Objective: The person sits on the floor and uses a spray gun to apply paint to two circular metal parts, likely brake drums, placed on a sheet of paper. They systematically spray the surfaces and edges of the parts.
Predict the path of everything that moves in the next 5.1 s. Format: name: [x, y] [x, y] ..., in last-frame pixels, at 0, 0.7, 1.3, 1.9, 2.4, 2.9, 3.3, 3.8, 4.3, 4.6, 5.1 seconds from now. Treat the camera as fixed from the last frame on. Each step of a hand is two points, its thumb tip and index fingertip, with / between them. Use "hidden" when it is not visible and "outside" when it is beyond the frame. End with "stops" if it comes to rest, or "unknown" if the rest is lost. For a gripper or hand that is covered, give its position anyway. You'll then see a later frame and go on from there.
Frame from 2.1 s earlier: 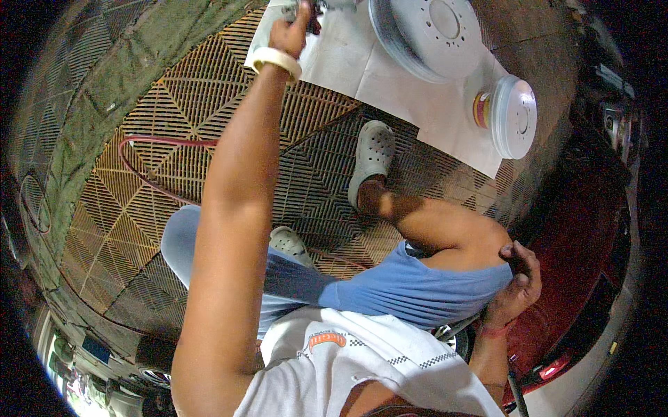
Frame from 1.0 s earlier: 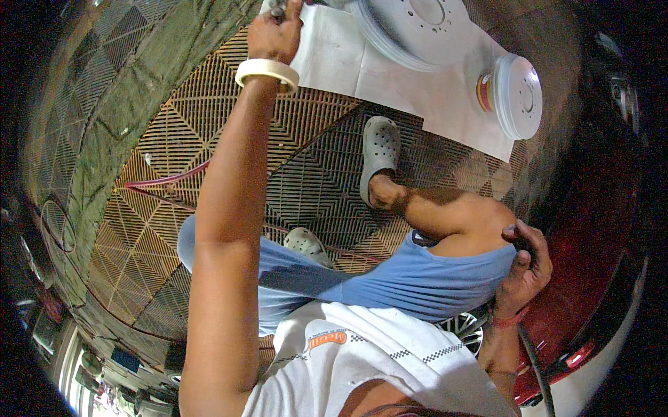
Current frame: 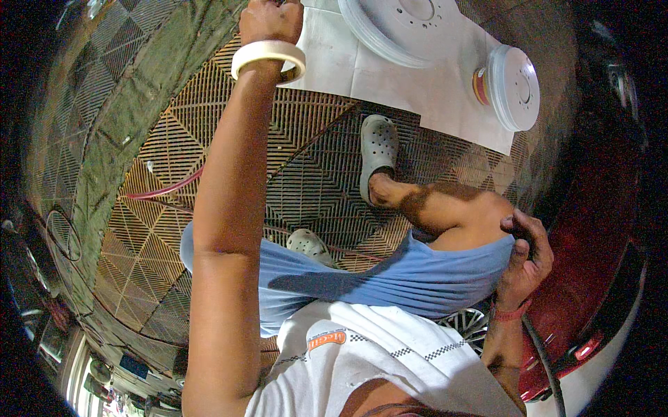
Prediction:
metal paint spray gun with cup: [387, 39] [363, 5] [392, 14] outside hidden hidden hidden hidden hidden hidden outside
left hand: outside/[286, 6] outside/[315, 14] [364, 16]/[331, 33] outside unknown
right hand: [520, 239]/[517, 213] [516, 237]/[515, 211] [518, 236]/[517, 213] [527, 136]/[526, 117] unknown

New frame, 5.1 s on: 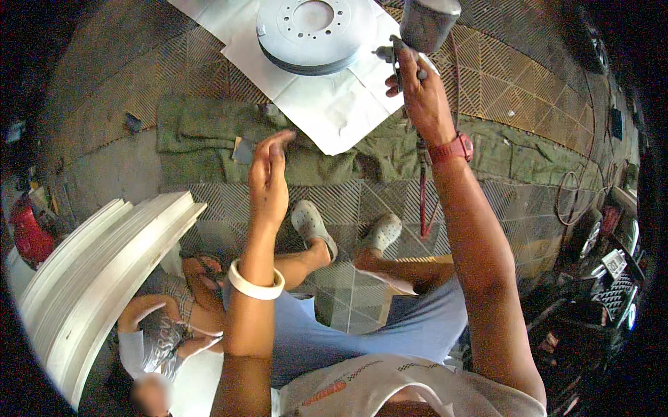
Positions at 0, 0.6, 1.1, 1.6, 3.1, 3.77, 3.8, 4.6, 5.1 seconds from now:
metal paint spray gun with cup: [417, 36] [292, 130] [326, 139] [353, 149] [298, 149] [293, 152] [297, 154] [208, 174] [206, 154]
left hand: [275, 145]/[283, 136] [222, 156]/[227, 145] [228, 157]/[234, 146] [239, 170]/[244, 162] [238, 177]/[242, 169] [214, 166]/[218, 158] [215, 165]/[220, 157] [212, 182]/[220, 170] [204, 161]/[212, 160]
right hand: [403, 52]/[394, 54] [287, 134]/[295, 138] [317, 149]/[317, 146] [340, 158]/[338, 151] [289, 163]/[292, 154] [279, 162]/[281, 155] [283, 163]/[285, 155] [208, 207]/[217, 181] [280, 225]/[289, 213]

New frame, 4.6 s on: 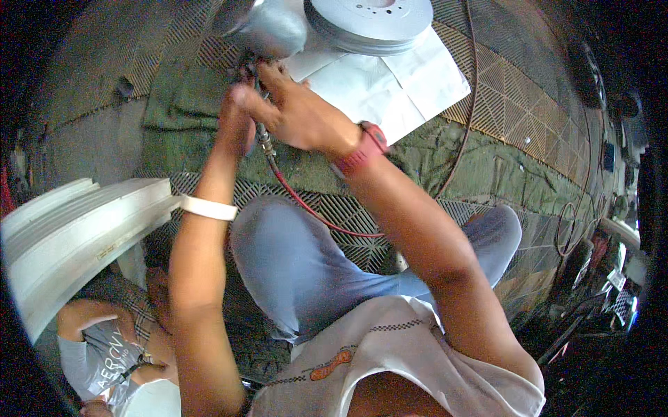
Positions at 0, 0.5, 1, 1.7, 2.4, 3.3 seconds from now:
metal paint spray gun with cup: [258, 44] [223, 78] [199, 44] [216, 42] [224, 25] [190, 28]
left hand: [251, 76]/[269, 67] [214, 90]/[228, 92] [193, 55]/[205, 55] [200, 54]/[213, 63] [208, 36]/[220, 49] [179, 23]/[192, 28]
right hand: [242, 99]/[270, 65] [393, 194]/[412, 171] [382, 203]/[412, 184] [406, 212]/[431, 194] [421, 211]/[444, 193] [393, 210]/[419, 194]

